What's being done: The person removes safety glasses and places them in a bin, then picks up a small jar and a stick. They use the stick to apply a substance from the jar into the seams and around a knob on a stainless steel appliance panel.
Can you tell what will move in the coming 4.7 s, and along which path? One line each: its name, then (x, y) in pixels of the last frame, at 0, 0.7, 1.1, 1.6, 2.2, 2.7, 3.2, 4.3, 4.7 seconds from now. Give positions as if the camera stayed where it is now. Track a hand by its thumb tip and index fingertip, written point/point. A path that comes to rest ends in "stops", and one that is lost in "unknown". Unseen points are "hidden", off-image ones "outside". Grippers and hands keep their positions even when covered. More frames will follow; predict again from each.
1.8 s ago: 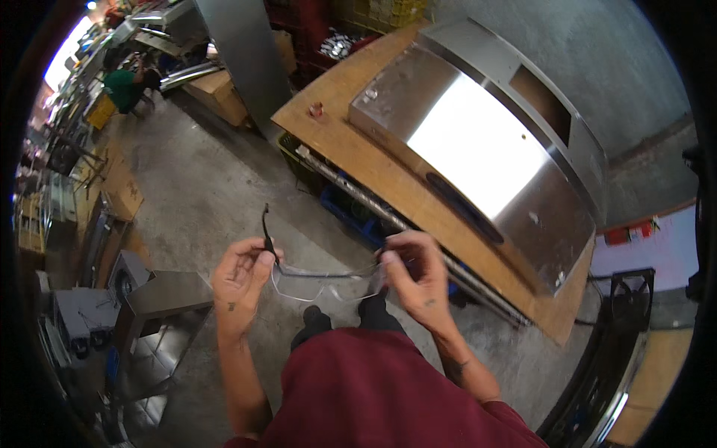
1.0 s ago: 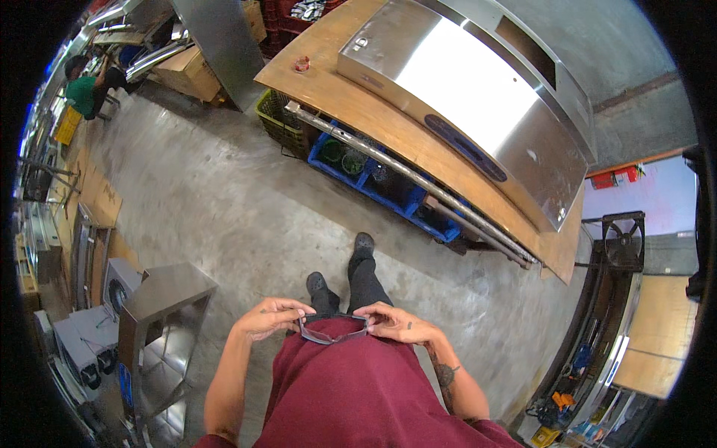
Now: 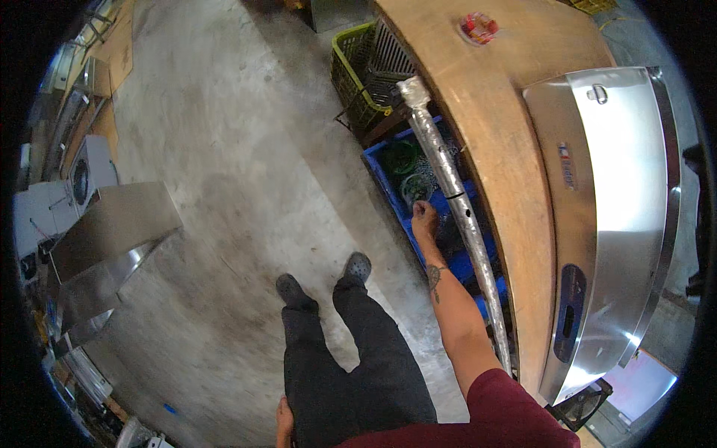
left hand: (281, 394)/(291, 397) (275, 397)/(284, 401) (272, 392)/(280, 397) (252, 381)/(255, 384) (278, 312)/(272, 303) (576, 115)/(584, 93) (549, 101)/(547, 89) (538, 190)/(520, 172) (547, 191)/(532, 165)
right hand: (413, 204)/(414, 204) (433, 172)/(438, 169) (419, 187)/(427, 175) (375, 359)/(376, 360) (449, 345)/(438, 337) (497, 324)/(489, 314) (531, 321)/(518, 299) (617, 81)/(617, 50) (613, 53)/(603, 22)

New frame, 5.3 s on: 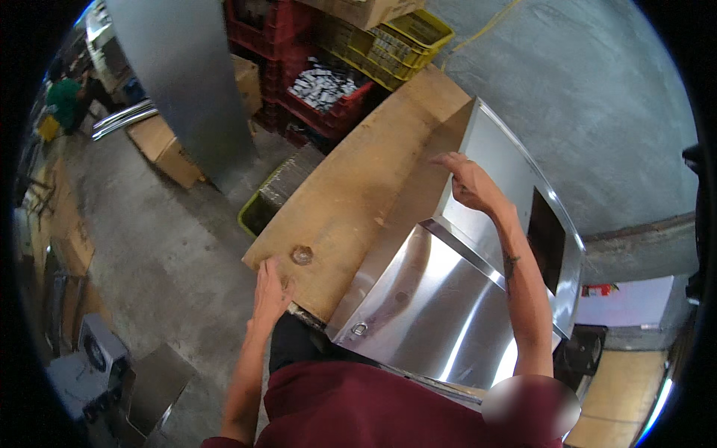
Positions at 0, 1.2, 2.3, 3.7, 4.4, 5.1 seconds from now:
small round jar with red rim: (301, 255) (300, 257) (321, 393) outside outside outside
left hand: (291, 279)/(279, 258) (300, 271)/(292, 246) (322, 382)/(298, 372) outside outside (481, 445)/(477, 445)
right hand: (453, 180)/(431, 159) (377, 251)/(373, 223) (550, 340)/(555, 328) (562, 325)/(561, 321) (558, 329)/(559, 324) (551, 354)/(543, 341)

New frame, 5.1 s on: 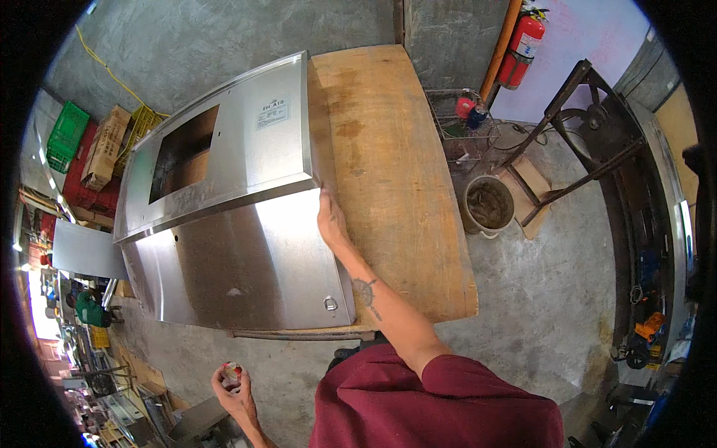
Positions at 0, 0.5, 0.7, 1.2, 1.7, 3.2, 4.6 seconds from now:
small round jar with red rim: (231, 376) (241, 367) (245, 358) (245, 381) (216, 410) (110, 323) (109, 304)
left hand: (242, 373)/(223, 368) (254, 364)/(235, 358) (260, 357)/(240, 349) (253, 378)/(235, 372) (221, 408)/(210, 404) (114, 326)/(106, 319) (113, 310)/(106, 298)
right hand: (324, 191)/(324, 184) (326, 176)/(323, 169) (322, 170)/(322, 162) (365, 142)/(367, 140) (205, 283)/(217, 286) (107, 316)/(109, 313) (106, 302)/(104, 298)

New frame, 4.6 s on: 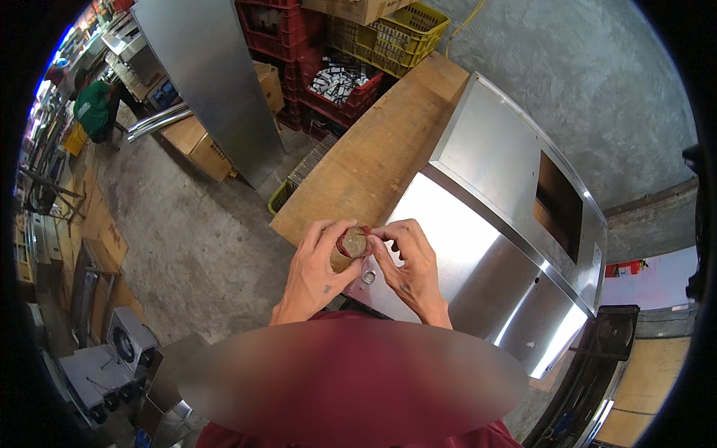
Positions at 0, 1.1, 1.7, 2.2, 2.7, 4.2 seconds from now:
small round jar with red rim: (354, 242) (359, 238) (331, 239) (292, 216) (263, 206) (266, 203)
thin applicator stick: (367, 234) (406, 228) (437, 146) (429, 147) (430, 155) (430, 154)
left hand: (355, 260)/(351, 221) (364, 255)/(356, 220) (341, 253)/(326, 224) (298, 228)/(288, 203) (270, 217)/(262, 194) (270, 214)/(263, 190)
right hand: (371, 244)/(377, 233) (418, 233)/(421, 232) (450, 149)/(452, 148) (432, 138)/(435, 139) (436, 145)/(434, 141) (435, 147)/(432, 143)

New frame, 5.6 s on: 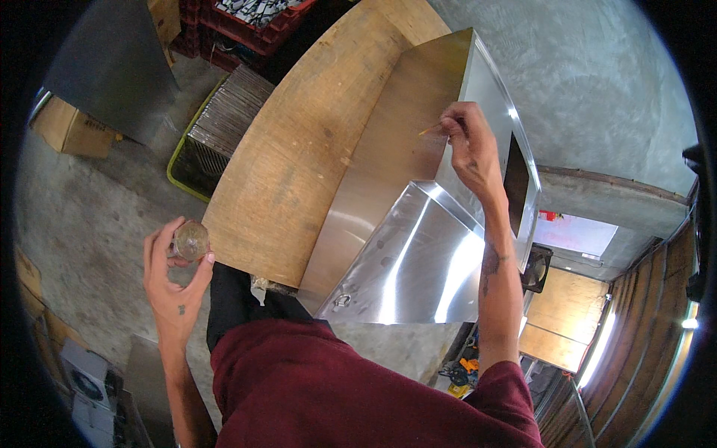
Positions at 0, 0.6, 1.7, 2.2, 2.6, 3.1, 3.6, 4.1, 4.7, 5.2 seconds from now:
small round jar with red rim: (190, 241) (309, 257) (317, 286) (316, 286) (317, 286) (319, 282) (392, 271) (445, 285) (440, 285) (416, 289)
thin applicator stick: (429, 130) (424, 200) (412, 184) (411, 184) (412, 184) (420, 195) (442, 262) (466, 288) (475, 282) (467, 229)
left hand: (205, 256)/(182, 220) (314, 274)/(303, 238) (325, 298)/(311, 269) (321, 298)/(312, 268) (323, 298)/(312, 269) (324, 295)/(315, 264) (392, 286)/(398, 254) (437, 294)/(454, 273) (433, 293)/(448, 274) (414, 298)/(421, 278)
right hand: (447, 127)/(445, 122) (420, 209)/(431, 211) (406, 190)/(418, 195) (405, 189)/(417, 194) (408, 189)/(418, 194) (416, 203)/(423, 204) (442, 273)/(450, 273) (461, 293)/(472, 288) (473, 286)/(483, 285) (463, 234)/(470, 237)

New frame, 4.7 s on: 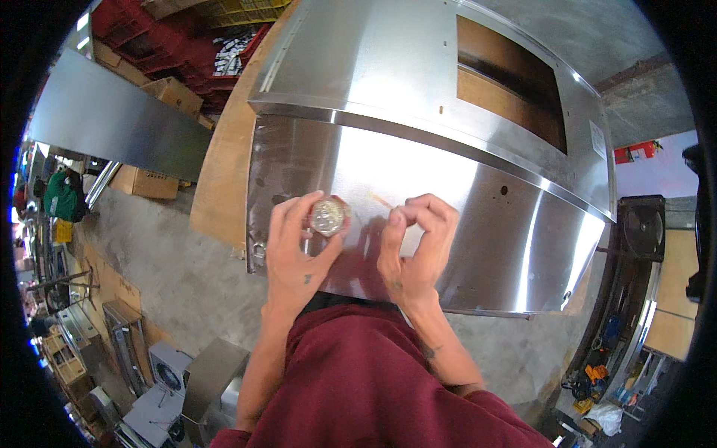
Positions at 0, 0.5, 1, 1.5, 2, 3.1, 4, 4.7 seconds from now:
small round jar with red rim: (328, 216) (306, 228) (307, 228) (308, 228) (307, 229) (330, 233) (329, 233) (343, 267)
thin applicator stick: (382, 202) (405, 144) (404, 143) (404, 143) (409, 150) (506, 176) (504, 174) (407, 276)
left hand: (337, 233)/(321, 194) (319, 244)/(299, 209) (319, 243)/(299, 209) (318, 244)/(301, 210) (319, 244)/(301, 210) (339, 249)/(324, 213) (338, 248)/(324, 212) (352, 282)/(340, 246)
right hand: (388, 213)/(402, 205) (407, 153)/(418, 154) (408, 152)/(416, 153) (406, 151)/(415, 152) (411, 158)/(421, 159) (507, 184)/(511, 190) (504, 181)/(508, 188) (418, 286)/(429, 286)

